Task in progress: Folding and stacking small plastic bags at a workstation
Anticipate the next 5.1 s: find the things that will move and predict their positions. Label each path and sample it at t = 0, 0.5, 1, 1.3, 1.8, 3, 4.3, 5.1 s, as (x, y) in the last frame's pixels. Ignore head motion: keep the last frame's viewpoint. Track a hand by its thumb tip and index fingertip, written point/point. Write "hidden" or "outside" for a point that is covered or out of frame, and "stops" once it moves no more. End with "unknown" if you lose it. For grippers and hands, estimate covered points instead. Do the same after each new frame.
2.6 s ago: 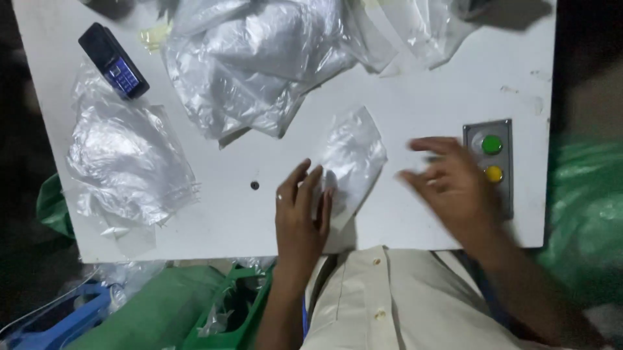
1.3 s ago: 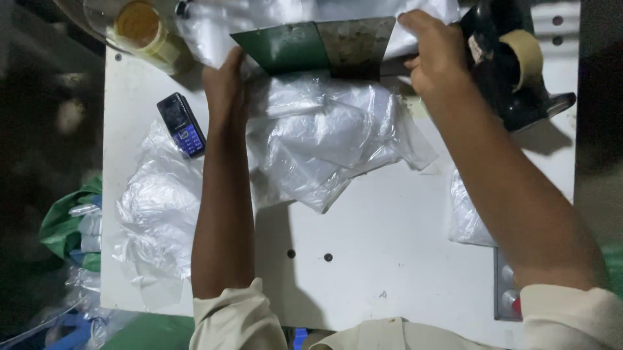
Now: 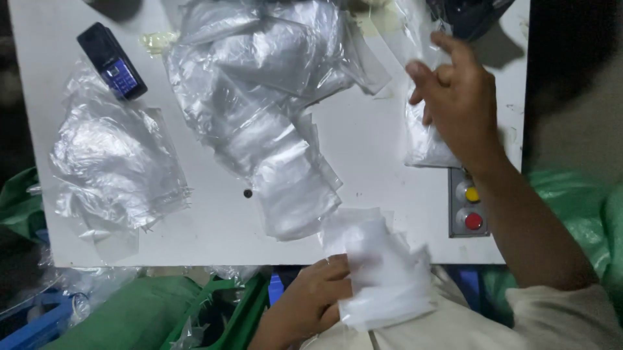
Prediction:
bundle of small clear plastic bags: (380, 272) (373, 250) (385, 238) (394, 192) (393, 187) (372, 191) (376, 165) (383, 218)
single clear wrapper bag: hidden hidden hidden hidden hidden (326, 204) (377, 164) (384, 217)
left hand: (347, 288)/(353, 296) (354, 276)/(347, 279) unknown
right hand: (408, 73)/(426, 42) (399, 248)/(393, 245) (407, 263)/(392, 207) (408, 201)/(399, 188) (391, 192)/(389, 168) (366, 195)/(369, 185) (399, 170)/(396, 151) (385, 212)/(384, 201)

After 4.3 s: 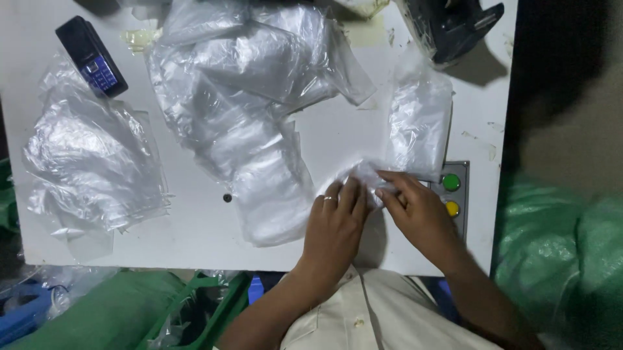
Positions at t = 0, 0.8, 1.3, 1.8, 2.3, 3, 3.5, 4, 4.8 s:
bundle of small clear plastic bags: (358, 187) (363, 238) (356, 242) (339, 207) (352, 190) (367, 213) (372, 205) stops
bundle of small clear plastic bags: (271, 192) (271, 192) (271, 192) (271, 192) (271, 192) (271, 192) (271, 192) (270, 176) (348, 214)
single clear wrapper bag: (358, 187) (362, 239) (357, 242) (339, 202) (352, 189) (369, 214) hidden hidden hidden
left hand: (371, 204)/(366, 179) (352, 231)/(346, 224) (346, 225)/(336, 224) (342, 226)/(342, 224) (364, 216)/(365, 213) (318, 238)/(307, 235) unknown
right hand: (380, 193)/(378, 174) (363, 234)/(364, 222) (365, 223)/(361, 210) outside/(495, 14) (478, 103)/(476, 121) (373, 199)/(384, 184) (305, 185)/(314, 158) (290, 208)/(310, 143) (338, 231)/(341, 214)

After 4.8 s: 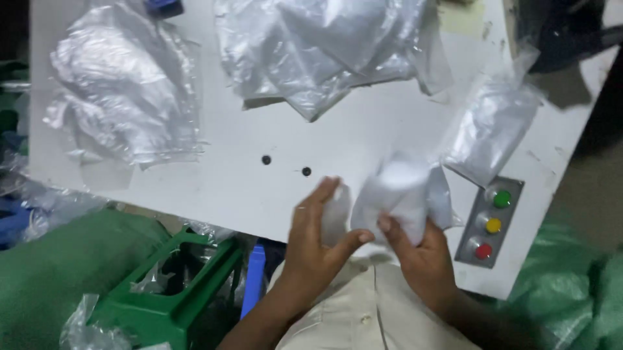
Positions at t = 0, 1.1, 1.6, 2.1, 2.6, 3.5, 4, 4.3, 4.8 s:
bundle of small clear plastic bags: (391, 202) (409, 196) (407, 198) (372, 216) (360, 195) (335, 193) (370, 174) (356, 176) (361, 208)
single clear wrapper bag: hidden hidden (166, 139) (276, 158) (354, 181) (336, 193) (371, 174) (356, 176) (361, 208)
left hand: (362, 227)/(331, 187) (172, 146)/(172, 153) (148, 142)/(162, 150) (279, 172)/(277, 172) (339, 177)/(343, 190) (383, 215)/(377, 212) (363, 199)/(361, 178) (359, 199)/(349, 175) (353, 205)/(354, 198)
right hand: (386, 217)/(387, 200) (403, 205)/(409, 180) (403, 208)/(408, 184) (369, 228)/(377, 201) (367, 223)/(363, 205) (365, 227)/(363, 227) (394, 185)/(395, 166) (368, 194)/(365, 172) (368, 227)/(374, 195)

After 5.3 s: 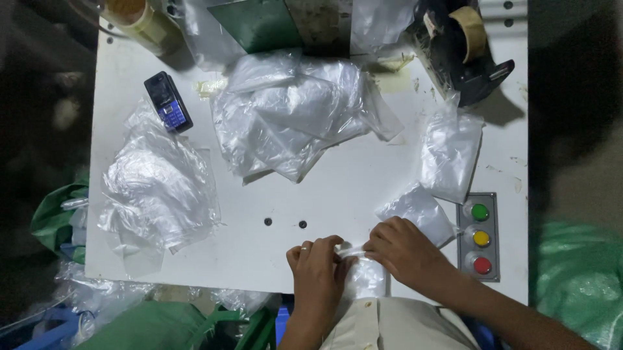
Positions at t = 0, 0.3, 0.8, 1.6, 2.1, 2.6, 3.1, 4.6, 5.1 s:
wrapped packet of clear plastic bags: (452, 156) (452, 156) (452, 156) (452, 156) (452, 156) (453, 159) (394, 206) (381, 269) (357, 221)
bundle of small clear plastic bags: (419, 214) (419, 214) (419, 214) (419, 214) (418, 224) outside hidden hidden hidden
bundle of small clear plastic bags: (362, 272) (362, 275) (339, 245) (401, 270) (403, 239) outside hidden hidden hidden
single clear wrapper bag: (362, 272) (362, 275) (339, 245) (401, 270) (403, 239) hidden hidden hidden hidden
left hand: (349, 254)/(344, 248) (351, 262)/(344, 261) (336, 253)/(335, 260) (390, 250)/(386, 251) (395, 212)/(391, 205) (462, 152)/(461, 126) (395, 203)/(391, 190) (373, 241)/(368, 240) (366, 239)/(364, 245)
right hand: (364, 254)/(366, 248) (382, 231)/(377, 214) (501, 54)/(506, 70) (396, 232)/(412, 225) (397, 233)/(417, 200) outside (389, 272)/(395, 236) (388, 240)/(391, 236) (499, 46)/(510, 42)

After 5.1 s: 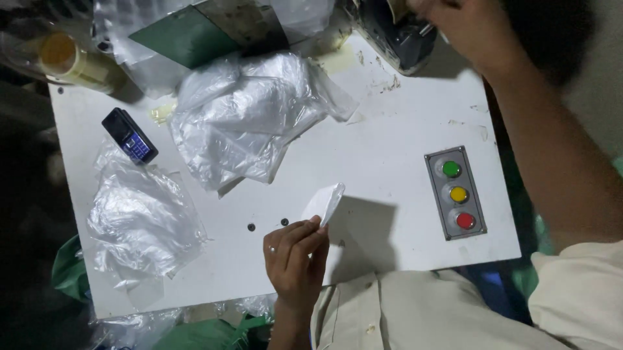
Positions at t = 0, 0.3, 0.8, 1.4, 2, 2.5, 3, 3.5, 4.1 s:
wrapped packet of clear plastic bags: (321, 209) (326, 207) (367, 194) hidden hidden hidden hidden hidden hidden
bundle of small clear plastic bags: hidden hidden hidden (302, 13) outside (328, 27) (387, 141) (392, 190) (390, 170)
bundle of small clear plastic bags: hidden hidden hidden (144, 56) (121, 38) (64, 47) (275, 222) (268, 225) (268, 225)
left hand: (327, 225)/(323, 233) (335, 227)/(333, 227) (372, 211)/(373, 213) (278, 165)/(285, 166) (115, 60)/(131, 77) (95, 53)/(82, 66) (264, 213)/(201, 202) (370, 192)/(395, 177) (382, 220)/(366, 220)
right hand: (415, 1)/outside (441, 51)/(456, 59) (384, 196)/(391, 200) (483, 176)/(490, 166) outside (349, 75)/(364, 57) (411, 159)/(406, 154) (408, 194)/(404, 188) (398, 206)/(401, 172)

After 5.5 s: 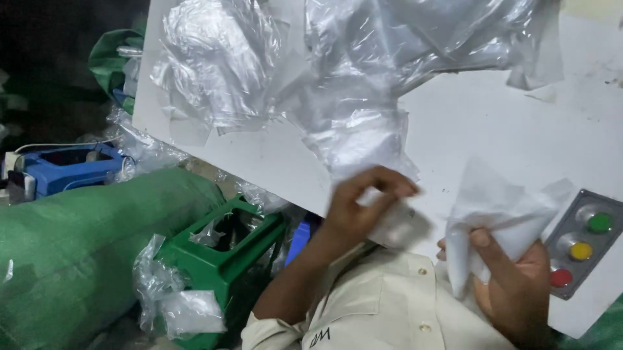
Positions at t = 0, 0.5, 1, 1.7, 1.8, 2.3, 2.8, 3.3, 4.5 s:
bundle of small clear plastic bags: (498, 219) (506, 203) (500, 204) (519, 213) (491, 220) (511, 217) (522, 171) (509, 165) (484, 205)
single clear wrapper bag: hidden (227, 77) (257, 92) (470, 184) (470, 192) (507, 202) (522, 171) (509, 165) (484, 205)
left hand: (405, 190)/(410, 193) (216, 81)/(224, 97) (237, 104)/(238, 102) (455, 173)/(449, 187) (462, 189)/(472, 191) (528, 196)/(523, 189) (515, 198)/(507, 194) (491, 166)/(504, 142) (502, 192)/(488, 187)
right hand: (477, 233)/(473, 230) (486, 215)/(488, 202) (484, 212)/(490, 193) (511, 224)/(534, 211) (493, 226)/(493, 209) (530, 219)/(527, 188) (560, 200)/(574, 184) (522, 180)/(553, 147) (461, 237)/(502, 191)

